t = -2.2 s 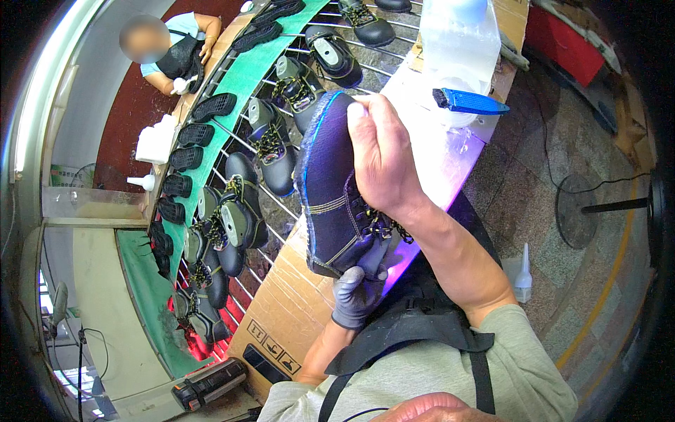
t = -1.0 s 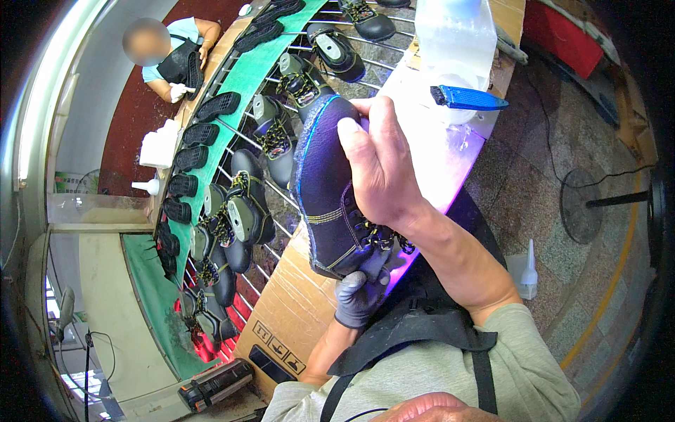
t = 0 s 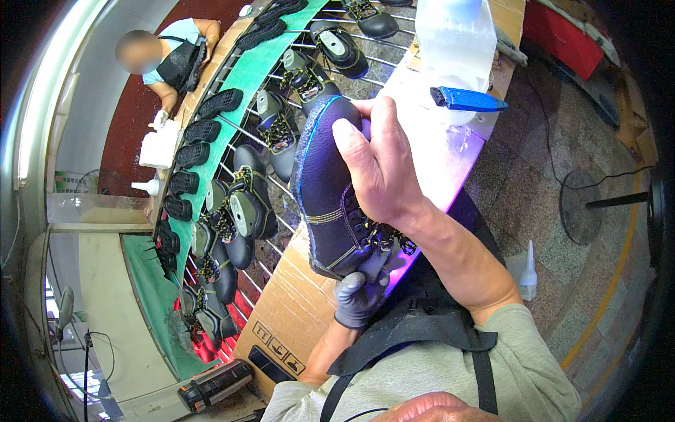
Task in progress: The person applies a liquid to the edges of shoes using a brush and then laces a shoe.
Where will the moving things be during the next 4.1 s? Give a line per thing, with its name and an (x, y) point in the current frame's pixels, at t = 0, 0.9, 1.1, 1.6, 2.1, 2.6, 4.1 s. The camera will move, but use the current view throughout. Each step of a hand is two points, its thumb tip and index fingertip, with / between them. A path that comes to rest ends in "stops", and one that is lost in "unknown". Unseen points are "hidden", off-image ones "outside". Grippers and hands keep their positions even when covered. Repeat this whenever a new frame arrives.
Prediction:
black safety shoe with yellow laces: (334, 190) (327, 190) (325, 193) (335, 186) (333, 198) (473, 200) (509, 22)
left hand: (357, 278)/(375, 236) (328, 276)/(356, 241) (310, 272)/(350, 245) (322, 282)/(358, 241) (356, 273)/(366, 248) (448, 330)/(451, 291) (414, 290)/(409, 256)
right hand: (339, 128)/(352, 116) (344, 156)/(350, 120) (375, 164)/(372, 146) (388, 221)/(386, 226) (336, 273)/(344, 234) (476, 267)/(479, 206) (547, 100)/(547, 99)

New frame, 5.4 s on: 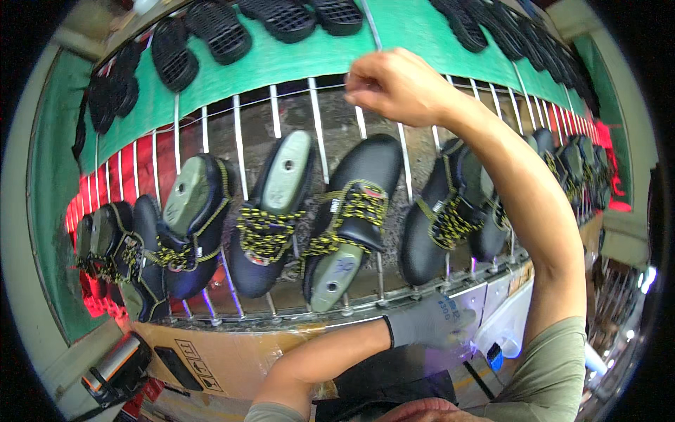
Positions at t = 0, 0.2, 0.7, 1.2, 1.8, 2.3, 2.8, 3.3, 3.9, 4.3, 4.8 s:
black safety shoe with yellow laces: (538, 174) (538, 174) (538, 174) (538, 174) (538, 174) (538, 174) (538, 174) (538, 174) (535, 170) (538, 227) (372, 366)
black rubber sole: (337, 13) (342, 22) (402, 82) (518, 385) (579, 359) (590, 310) (579, 283) (579, 283) hidden hidden hidden
white bulb-shaped lamp: (575, 342) (575, 342) (575, 342) (575, 342) (575, 342) (577, 271) (572, 259) (572, 254) (599, 300) (569, 348) (565, 352)
left hand: (460, 335)/(459, 318) (458, 340)/(461, 325) (458, 335)/(462, 313) (453, 321)/(458, 301) (536, 276)/(541, 247) (576, 249)/(581, 225) (559, 254)/(578, 239) (557, 259)/(570, 240) (539, 183)/(535, 151) (551, 225)/(549, 214) (331, 385)/(354, 361)
right hand: (356, 100)/(356, 89) (348, 27)/outside outside unknown

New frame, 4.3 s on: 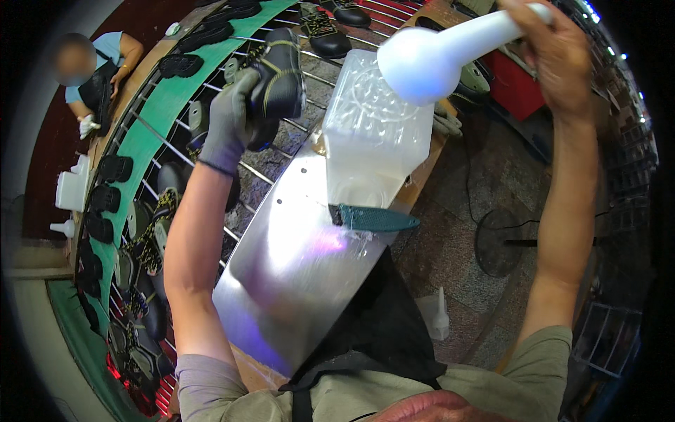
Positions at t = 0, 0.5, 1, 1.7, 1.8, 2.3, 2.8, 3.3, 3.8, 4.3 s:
black safety shoe with yellow laces: (272, 84) (241, 299) (235, 323) (229, 311) (222, 309) (184, 329) (249, 364) (250, 347) (252, 350) (252, 341)
white bulb-shaped lamp: (435, 58) (404, 53) (385, 58) hidden hidden hidden hidden hidden hidden hidden
blue brush: (372, 218) (372, 218) (372, 218) (373, 216) (375, 216) (399, 245) (403, 234) (362, 216) (390, 241) (315, 343)
left hand: (254, 74)/(262, 70) (223, 331)/(196, 291) (221, 354)/(194, 323) (257, 326)/(216, 265) (250, 329)/(221, 257) (237, 346)/(172, 307) (278, 387)/(230, 377) (277, 368)/(234, 362) (250, 377)/(220, 354) (227, 372)/(215, 329)
right hand: (508, 0)/(509, 14) outside outside (388, 207)/(380, 212) (389, 204)/(383, 212) (414, 241)/(405, 230) (396, 234)/(401, 221) (361, 217)/(371, 200) (409, 238)/(393, 231) (325, 327)/(327, 316)

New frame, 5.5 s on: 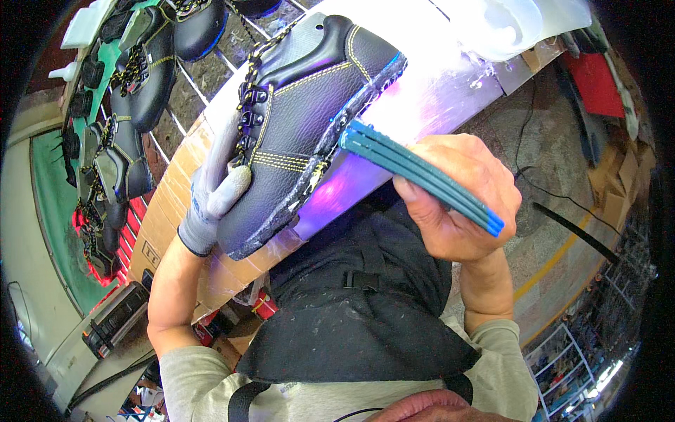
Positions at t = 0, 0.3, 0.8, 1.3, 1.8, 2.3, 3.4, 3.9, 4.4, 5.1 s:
black safety shoe with yellow laces: (301, 132) (299, 135) (293, 134) (295, 133) (296, 130) (296, 136) (264, 50) (275, 188) (271, 215) (248, 195)
blue brush: (420, 174) (394, 214) (420, 135) (414, 151) (406, 172) (393, 207) (504, 29) (551, 66) (469, 246) (480, 336)
left hand: (242, 170)/(239, 116) (242, 170)/(237, 114) (239, 169)/(239, 116) (275, 195)/(244, 131) (288, 193)/(251, 140) (256, 180)/(258, 145) (338, 159)/outside (279, 184)/(219, 94) (270, 207)/(241, 155) (268, 219)/(208, 93)
right hand: (399, 172)/(417, 154) (388, 218)/(389, 182) (414, 149)/(429, 133) (401, 181)/(403, 162) (398, 202)/(406, 183) (379, 221)/(388, 200) (505, 33)/(514, 28) (546, 74)/(531, 66) (481, 253)/(475, 196) (458, 364)/(518, 317)

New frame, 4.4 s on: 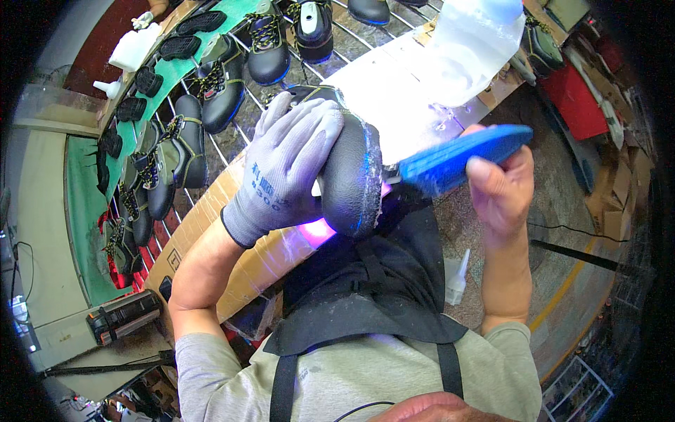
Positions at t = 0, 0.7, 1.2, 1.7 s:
black safety shoe with yellow laces: (343, 164) (337, 139) (342, 86) (305, 59)
blue brush: (462, 158) (466, 135) (435, 158) (490, 60)
left hand: (336, 169)/(340, 113) (339, 169)/(336, 76) (331, 135)/(339, 41) (288, 114)/(285, 45)
right hand: (468, 156)/(457, 132) (468, 161)/(474, 120) (432, 167)/(443, 122) (480, 75)/(482, 71)

